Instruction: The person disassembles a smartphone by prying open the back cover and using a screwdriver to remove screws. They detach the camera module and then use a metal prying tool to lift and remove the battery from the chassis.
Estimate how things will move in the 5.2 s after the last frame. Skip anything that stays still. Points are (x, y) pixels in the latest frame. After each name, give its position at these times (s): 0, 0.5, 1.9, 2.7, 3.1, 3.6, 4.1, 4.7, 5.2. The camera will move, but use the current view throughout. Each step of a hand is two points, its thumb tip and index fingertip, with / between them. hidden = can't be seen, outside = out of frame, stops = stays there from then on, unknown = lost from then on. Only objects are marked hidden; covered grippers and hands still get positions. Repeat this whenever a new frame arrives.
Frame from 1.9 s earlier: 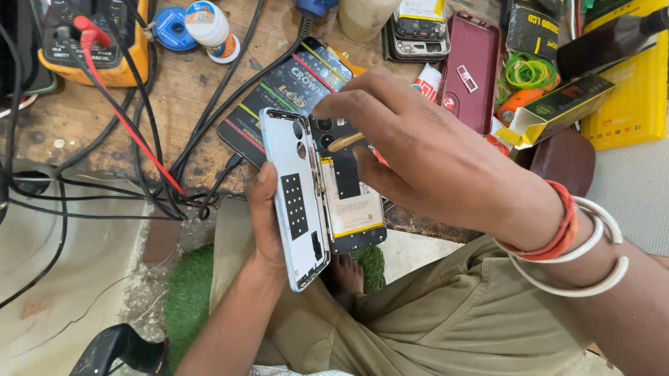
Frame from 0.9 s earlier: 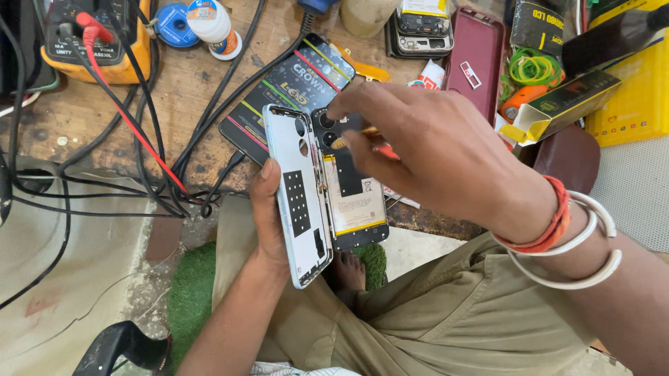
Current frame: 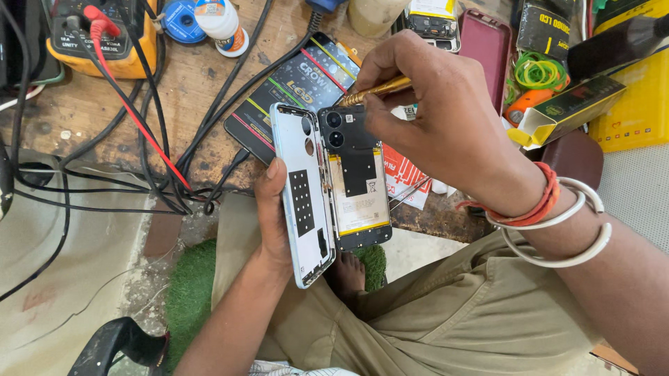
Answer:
gold screwdriver: (385, 89) (358, 100) (385, 89) (408, 89) (410, 91) (411, 92) (410, 94) (379, 111) (390, 105)
right hand: (370, 105)/(380, 82) (359, 100)/(365, 70) (365, 94)/(370, 61) (395, 107)/(402, 77) (391, 111)/(395, 81) (383, 108)/(396, 85) (385, 101)/(391, 80) (387, 101)/(386, 80) (393, 103)/(402, 76)

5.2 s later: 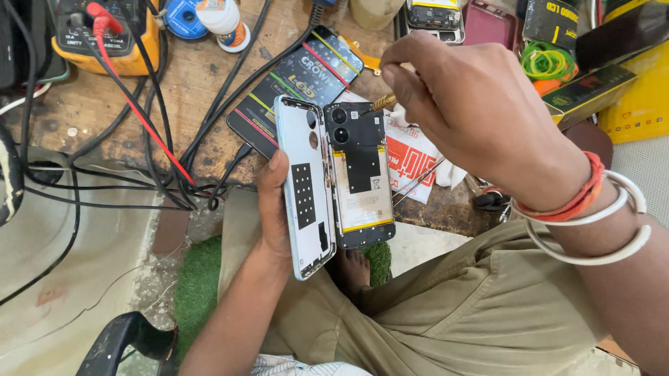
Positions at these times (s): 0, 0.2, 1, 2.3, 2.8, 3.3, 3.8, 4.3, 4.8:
gold screwdriver: (388, 100) (416, 87) (421, 92) (426, 86) (535, 48) (455, 71) (470, 69) (483, 67) (486, 109)
maroon phone case: (489, 26) (489, 26) (489, 26) (489, 26) (489, 26) (489, 26) (489, 26) (491, 56) (474, 108)
right hand: (391, 98)/(400, 70) (388, 104)/(392, 64) (402, 98)/(403, 65) (414, 102)/(417, 54) (506, 60)/(520, 60) (426, 91)/(455, 81) unknown

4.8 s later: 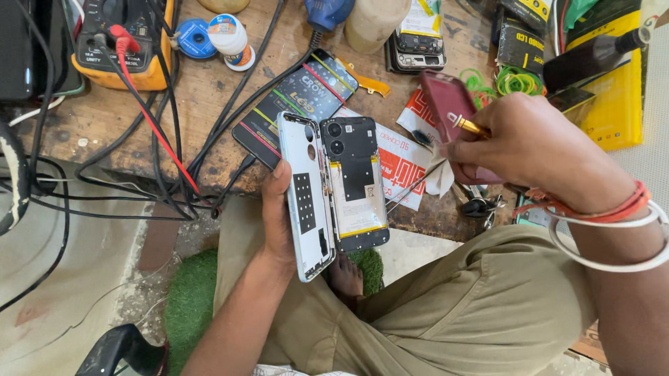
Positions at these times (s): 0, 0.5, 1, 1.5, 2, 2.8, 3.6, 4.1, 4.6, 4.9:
phone chassis with battery: (353, 184) (344, 187) (337, 181) (359, 152) (373, 129) hidden (386, 139) (378, 133) (369, 127) (365, 146)
light blue phone back cover: (306, 195) (293, 205) (286, 203) (306, 137) (380, 116) (428, 139) (450, 175) (426, 121) (292, 134) (300, 161)
gold screwdriver: (468, 125) (416, 168) (417, 157) (408, 248) (333, 211) hidden (323, 195) (365, 180) (386, 199) (416, 215)
black motherboard and camera cover: (348, 139) (335, 142) (324, 133) (362, 102) hidden hidden hidden hidden (377, 73) (371, 98)
maroon phone case: (458, 123) (398, 122) (376, 113) (388, 125) stops
left hand: (278, 165)/(334, 145) (257, 175)/(310, 153) (248, 171)/(298, 138) (293, 83)/(344, 90) (435, 66)/(410, 104) (465, 152)/(406, 78) (453, 200)/(438, 123) (489, 121)/(415, 71) (264, 85)/(296, 87) (271, 118)/(306, 95)
right hand: (454, 148)/(487, 157) (410, 182)/(427, 171) (395, 176)/(407, 157) (374, 239)/(408, 194) (348, 179)/(340, 168) (313, 181)/(301, 161) (358, 160)/(330, 133) (359, 164)/(358, 141) (337, 185)/(380, 160) (364, 211)/(412, 175)

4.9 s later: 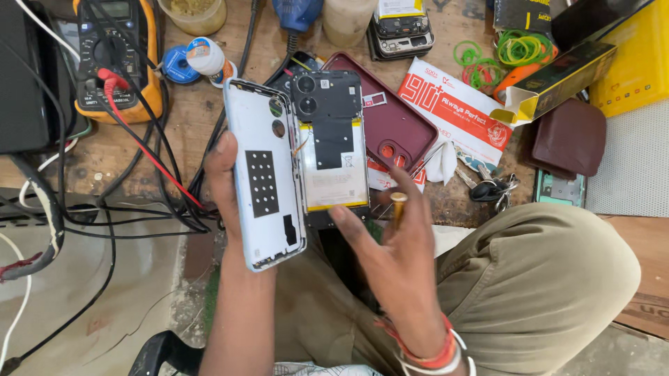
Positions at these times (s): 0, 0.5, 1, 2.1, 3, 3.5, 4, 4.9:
phone chassis with battery: (331, 146) (338, 164) (337, 163) (342, 166) (341, 166) (341, 167) (339, 179) (330, 195)
light blue phone back cover: (266, 173) (287, 187) (284, 187) (285, 187) (285, 188) (284, 190) (281, 191) (276, 202)
gold screwdriver: (397, 211) (426, 120) (369, 119) (382, 126) (377, 126) (382, 134) (394, 105) (413, 78)
black motherboard and camera cover: (327, 96) (331, 115) (329, 114) (336, 117) (331, 109) (331, 107) (345, 102) (361, 104)
left hand: (222, 138)/(264, 106) (253, 156)/(309, 126) (249, 159)/(300, 132) (250, 159)/(297, 140) (249, 160)/(292, 137) (249, 163)/(288, 141) (248, 159)/(297, 133) (253, 170)/(309, 145)
right hand: (340, 213)/(390, 168) (409, 136)/(398, 113) (357, 177)/(346, 94) (356, 145)/(348, 96) (362, 121)/(358, 96) (373, 123)/(371, 101) (374, 104)/(380, 84) (378, 105)/(378, 93)

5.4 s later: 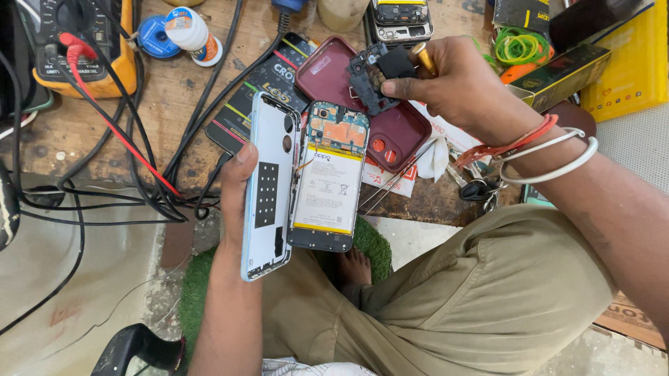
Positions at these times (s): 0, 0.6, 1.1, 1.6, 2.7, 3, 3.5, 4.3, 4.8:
phone chassis with battery: (328, 176) (327, 173) (326, 178) (312, 196) (317, 191) (321, 184) (318, 182) (312, 149) (379, 55)
light blue phone back cover: (271, 186) (267, 192) (273, 192) (269, 195) (271, 194) (270, 193) (268, 191) (247, 184) (285, 150)
gold screwdriver: (425, 61) (411, 66) (360, 82) (299, 129) (299, 99) (328, 66) (311, 97) (366, 104) (476, 51)
black motherboard and camera cover: (374, 77) (363, 86) (367, 75) stops
left hand: (244, 146)/(293, 124) (233, 161)/(278, 133) (249, 159)/(305, 129) (244, 164)/(304, 131) (241, 159)/(303, 128) (238, 159)/(301, 132) (233, 162)/(299, 135) (192, 162)/(249, 125) (230, 135)/(282, 99)
right hand: (386, 92)/(395, 88) (378, 99)/(386, 61) (362, 99)/(361, 107) (319, 156)/(312, 132) (314, 124)/(311, 109) (330, 82)/(326, 85) (321, 119)/(322, 117) (327, 148)/(360, 130) (413, 48)/(435, 36)

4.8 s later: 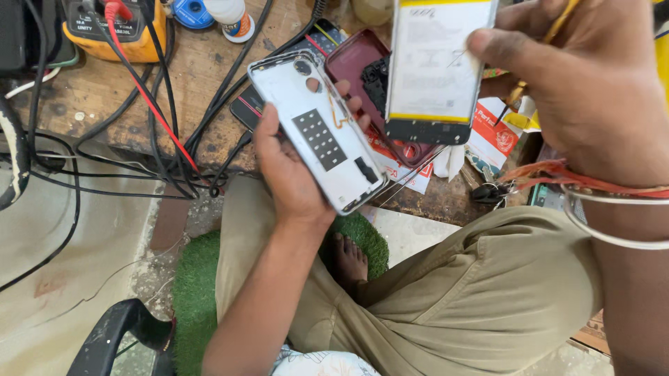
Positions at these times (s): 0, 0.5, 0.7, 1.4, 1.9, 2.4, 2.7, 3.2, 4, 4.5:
phone chassis with battery: (441, 42) (455, 30) (452, 34) (304, 107) (293, 106) (294, 106) (294, 106) (297, 108) (359, 137) (357, 138)
light blue phone back cover: (318, 132) (359, 85) (374, 87) (375, 91) (374, 89) (382, 80) (398, 73) (427, 66) stops
gold screwdriver: (544, 47) (557, 51) (553, 46) (445, 55) hidden hidden hidden (531, 18) (466, 50) (454, 52)
maroon phone case: (376, 94) (376, 94) (376, 94) (376, 94) (373, 96) (371, 98) (383, 93) (448, 105) hidden hidden
left hand: (269, 108)/(324, 79) (381, 83)/(320, 48) (359, 84)/(327, 46) (325, 127)/(317, 91) (309, 132)/(305, 92) (298, 130)/(303, 86) (295, 129)/(304, 82) (291, 132)/(310, 85) (314, 151)/(368, 121) (312, 150)/(368, 123)
right hand: (478, 38)/(504, 29) (507, 22)/(521, 19) (497, 32)/(524, 14) (399, 113)/(457, 73) (369, 133)/(426, 78) (377, 131)/(426, 78) (391, 128)/(438, 66) (469, 56)/(516, 29) (461, 81)/(452, 58) (459, 86)/(445, 57)

